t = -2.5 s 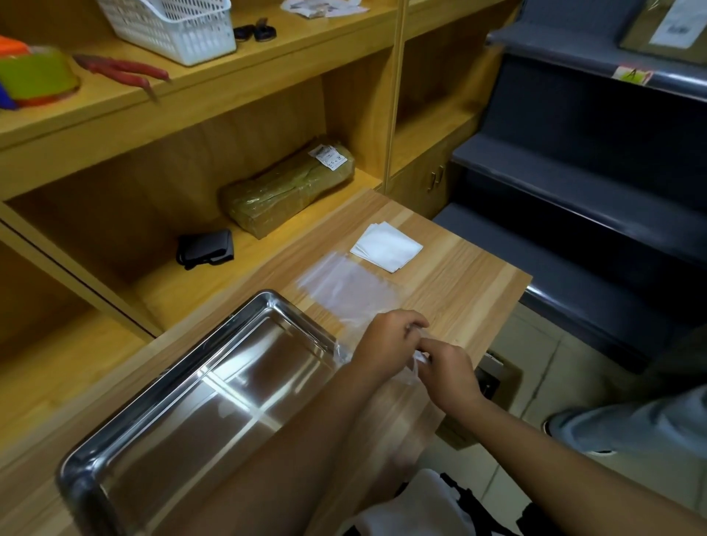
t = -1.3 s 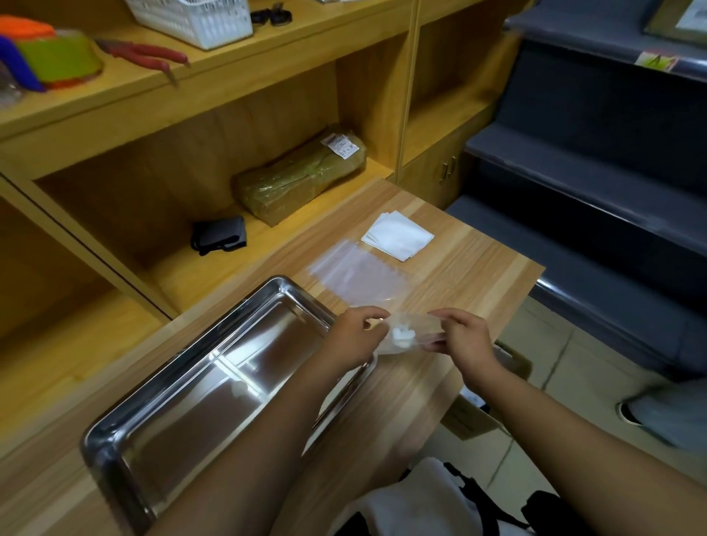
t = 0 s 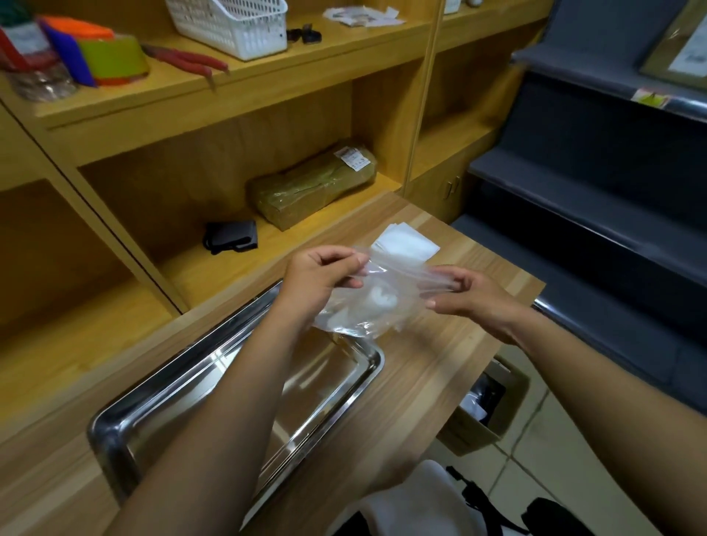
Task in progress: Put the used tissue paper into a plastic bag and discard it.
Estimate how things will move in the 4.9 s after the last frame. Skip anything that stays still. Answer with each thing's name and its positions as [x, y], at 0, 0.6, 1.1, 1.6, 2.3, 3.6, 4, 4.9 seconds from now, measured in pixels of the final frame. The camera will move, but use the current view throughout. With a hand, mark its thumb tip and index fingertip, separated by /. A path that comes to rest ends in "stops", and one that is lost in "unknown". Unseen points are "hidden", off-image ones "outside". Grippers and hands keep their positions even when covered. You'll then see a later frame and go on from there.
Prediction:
clear zip bag with crumpled tissue: [379, 296] [302, 333] [269, 356] [229, 347] [207, 344] [331, 359] [406, 381] [524, 392]
left hand: [362, 262]/[365, 259] [293, 280]/[294, 277] [263, 309]/[261, 304] [190, 307]/[187, 305] [121, 323]/[111, 323] [322, 342]/[314, 332] [397, 356]/[391, 348] [537, 380]/[538, 373]
right hand: [428, 310]/[422, 278] [366, 270]/[367, 243] [264, 306]/[265, 305] [221, 306]/[220, 308] [241, 293]/[265, 296] [344, 356]/[337, 360] [421, 379]/[411, 384] [546, 359]/[556, 369]

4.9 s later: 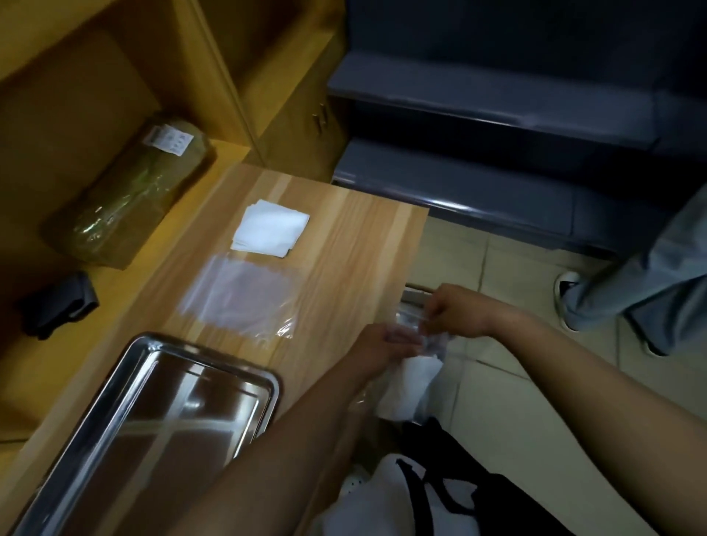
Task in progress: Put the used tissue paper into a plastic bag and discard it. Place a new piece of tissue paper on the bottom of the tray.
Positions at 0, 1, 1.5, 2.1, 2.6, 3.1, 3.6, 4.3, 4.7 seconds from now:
clear zip bag with crumpled tissue: [409, 376] [450, 314] hidden hidden hidden hidden hidden hidden hidden
clean white tissue sheet: [270, 229] [270, 229] [270, 229] [270, 229] [271, 216] [248, 237] [212, 339] [174, 444] [151, 467]
left hand: [419, 354]/[420, 343] [343, 330]/[348, 328] [327, 299]/[330, 299] [253, 238]/[232, 235] [242, 214]/[236, 214] [218, 250]/[208, 228] [143, 321]/[107, 304] [186, 468]/[165, 416] [76, 510]/[89, 490]
right hand: [420, 330]/[431, 337] [463, 316]/[455, 310] [435, 298]/[439, 308] [412, 291]/[412, 303] [429, 283]/[426, 285] [324, 270]/[348, 232] [231, 329]/[249, 352] [178, 436]/[158, 457] [183, 431]/[178, 438]

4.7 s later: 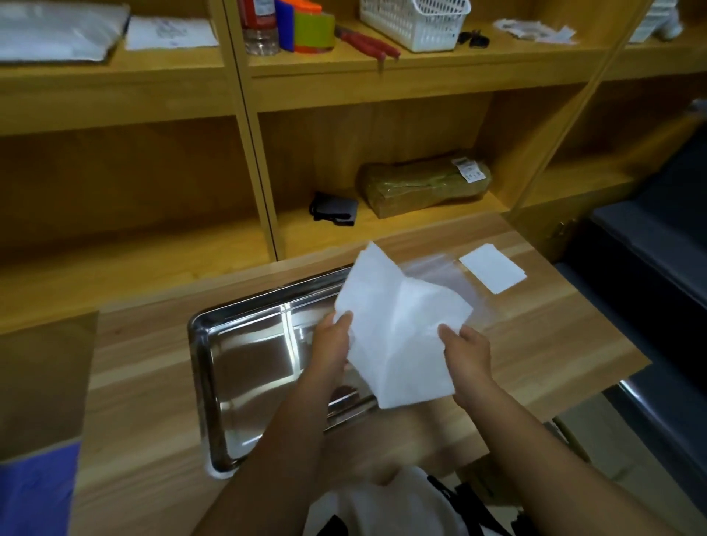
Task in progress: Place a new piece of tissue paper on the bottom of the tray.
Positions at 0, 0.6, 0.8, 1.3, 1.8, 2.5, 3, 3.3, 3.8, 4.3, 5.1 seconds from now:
clean white tissue sheet: [398, 332] [345, 359] [339, 335] [318, 343] [313, 344] [314, 336] [313, 339] [314, 340] [311, 347] [324, 345] [325, 346]
left hand: [348, 314]/[350, 311] [288, 333]/[301, 326] [290, 289]/[303, 292] [357, 362]/[341, 346] [375, 370]/[352, 361] [364, 325]/[351, 342] [347, 343]/[347, 346] [328, 346]/[323, 353] [247, 386]/[251, 356] [218, 406]/[211, 375] [212, 417]/[215, 375]
right hand: [441, 329]/[434, 330] [408, 363]/[409, 367] [384, 371]/[386, 371] [390, 353]/[388, 357] [365, 359]/[362, 361] [363, 364]/[355, 350] [350, 340]/[350, 348] [358, 337]/[364, 349] [375, 313]/[375, 323] [411, 311]/[409, 313] [407, 312]/[418, 309]

